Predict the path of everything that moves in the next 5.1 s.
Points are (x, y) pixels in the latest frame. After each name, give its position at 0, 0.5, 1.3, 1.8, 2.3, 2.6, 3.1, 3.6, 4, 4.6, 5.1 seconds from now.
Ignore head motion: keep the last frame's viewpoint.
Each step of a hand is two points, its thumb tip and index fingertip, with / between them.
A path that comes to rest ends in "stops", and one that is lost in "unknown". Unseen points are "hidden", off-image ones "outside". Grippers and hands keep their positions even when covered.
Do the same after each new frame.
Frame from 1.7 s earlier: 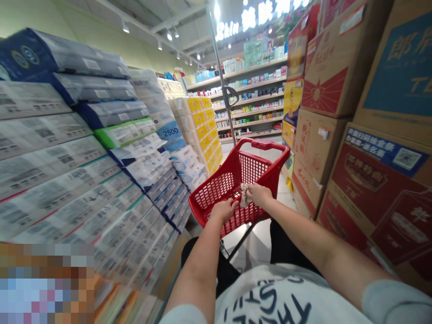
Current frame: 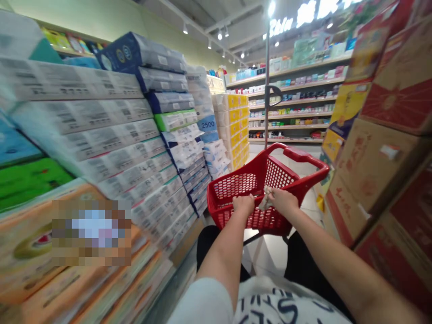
crumpled grayish-white cloth: (266, 198) (266, 199) (263, 204) (260, 205) (261, 205) (264, 204) (260, 203) (265, 201) (270, 199) (268, 200) (273, 195)
right hand: (268, 194)/(267, 194) (268, 194)/(270, 194) (266, 199)/(268, 200) (262, 199)/(267, 201) (261, 199)/(267, 201) (266, 197)/(270, 199) (265, 198)/(266, 196) (269, 196)/(271, 194) (272, 195)/(274, 192) (273, 194)/(275, 192) (276, 193)/(278, 190)

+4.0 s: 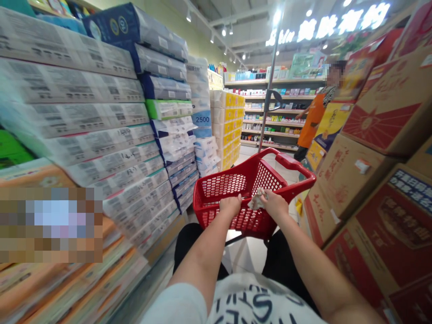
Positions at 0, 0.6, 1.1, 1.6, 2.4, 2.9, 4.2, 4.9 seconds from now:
crumpled grayish-white cloth: (257, 200) (254, 201) (260, 197) (248, 202) (253, 203) (259, 200) (266, 199) (266, 198)
right hand: (259, 196)/(260, 193) (259, 195)/(261, 194) (263, 194)/(264, 192) (255, 198)/(255, 195) (256, 198)/(257, 195) (262, 196)/(263, 193) (269, 196)/(269, 191) (269, 195)/(269, 190)

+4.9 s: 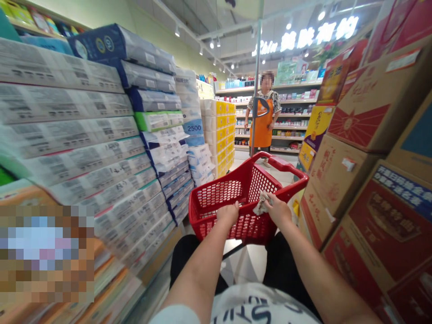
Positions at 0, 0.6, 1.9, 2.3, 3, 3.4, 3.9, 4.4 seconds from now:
crumpled grayish-white cloth: (261, 203) (263, 203) (261, 208) (255, 210) (246, 214) (246, 212) (251, 209) (255, 206)
right hand: (264, 200)/(264, 195) (265, 200)/(265, 195) (264, 204)/(264, 201) (259, 207)/(258, 203) (249, 212)/(247, 209) (249, 209)/(245, 201) (250, 204)/(251, 203) (259, 201)/(258, 198)

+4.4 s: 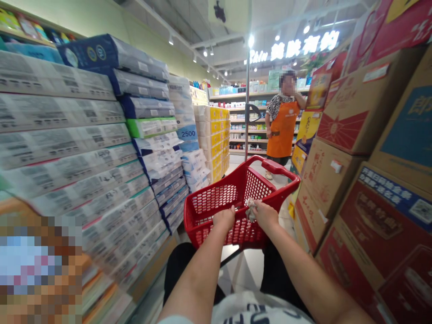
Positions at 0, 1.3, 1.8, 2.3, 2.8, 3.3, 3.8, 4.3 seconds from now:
crumpled grayish-white cloth: (251, 211) (266, 203) (255, 210) (265, 208) (253, 215) (243, 222) (250, 217) (254, 214)
right hand: (254, 206)/(253, 203) (271, 200)/(271, 196) (257, 206)/(256, 201) (268, 206)/(269, 203) (256, 212)/(255, 209) (246, 219)/(244, 215) (252, 213)/(252, 211) (256, 211)/(257, 208)

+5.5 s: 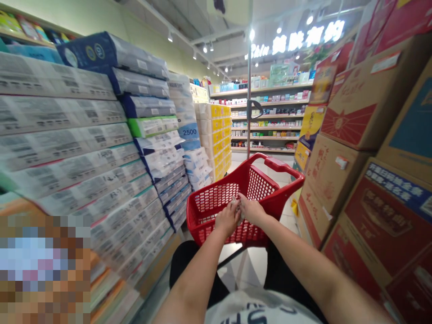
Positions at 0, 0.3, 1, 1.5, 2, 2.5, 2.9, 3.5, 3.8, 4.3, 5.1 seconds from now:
crumpled grayish-white cloth: (236, 205) (243, 210) (251, 211) (249, 211) (244, 212) (245, 212) (248, 211) (251, 208) (247, 211) (234, 216) (224, 218)
left hand: (239, 211)/(237, 203) (240, 210)/(238, 206) (251, 207)/(249, 205) (250, 208)/(246, 207) (245, 209)/(242, 208) (246, 209)/(242, 209) (249, 207)/(245, 207) (253, 206)/(249, 206) (249, 209)/(244, 209) (236, 214)/(231, 213) (225, 218)/(221, 217)
right hand: (241, 204)/(238, 195) (266, 189)/(271, 194) (267, 190)/(268, 194) stops

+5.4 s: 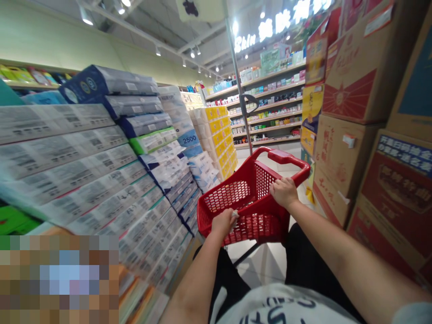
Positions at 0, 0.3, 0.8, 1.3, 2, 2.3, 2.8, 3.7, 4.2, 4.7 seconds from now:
crumpled grayish-white cloth: (234, 218) (234, 217) (234, 214) (230, 211) (236, 210) (237, 210) (248, 209) (251, 207) (245, 208) (253, 207)
left hand: (236, 216)/(233, 217) (236, 216)/(233, 216) (234, 214)/(231, 214) (231, 210)/(230, 211) (236, 206)/(235, 209) (236, 204)/(237, 208) (247, 199)/(248, 204) (249, 198)/(251, 203) (244, 199)/(245, 205) (250, 200)/(251, 203)

